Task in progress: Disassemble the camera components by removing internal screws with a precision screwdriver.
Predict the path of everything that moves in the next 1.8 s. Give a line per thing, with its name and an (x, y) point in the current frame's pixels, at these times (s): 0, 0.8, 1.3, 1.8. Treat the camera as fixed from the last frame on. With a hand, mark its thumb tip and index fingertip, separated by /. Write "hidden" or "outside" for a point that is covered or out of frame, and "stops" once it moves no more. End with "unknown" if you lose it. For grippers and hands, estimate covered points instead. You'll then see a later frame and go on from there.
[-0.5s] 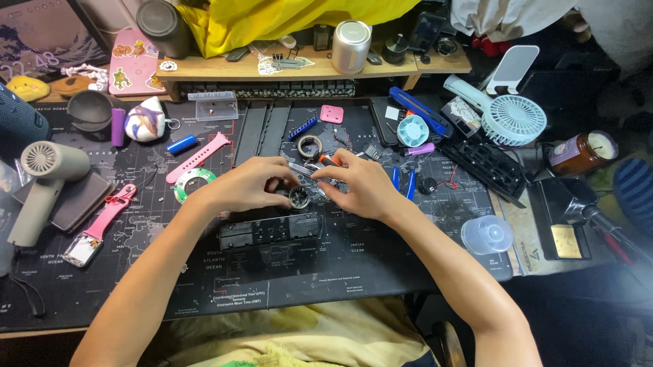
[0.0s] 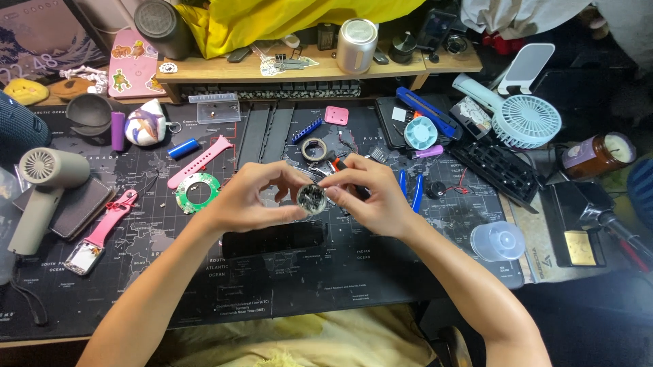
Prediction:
small round container of screws: (311, 199) (312, 228) (311, 231) (311, 234)
orange and black precision screwdriver: (348, 179) (354, 197) stops
left hand: (304, 215)/(305, 187) (303, 245)/(307, 215) (303, 249)/(301, 219) (304, 251)/(301, 223)
right hand: (329, 190)/(320, 184) (331, 217)/(322, 210) stops

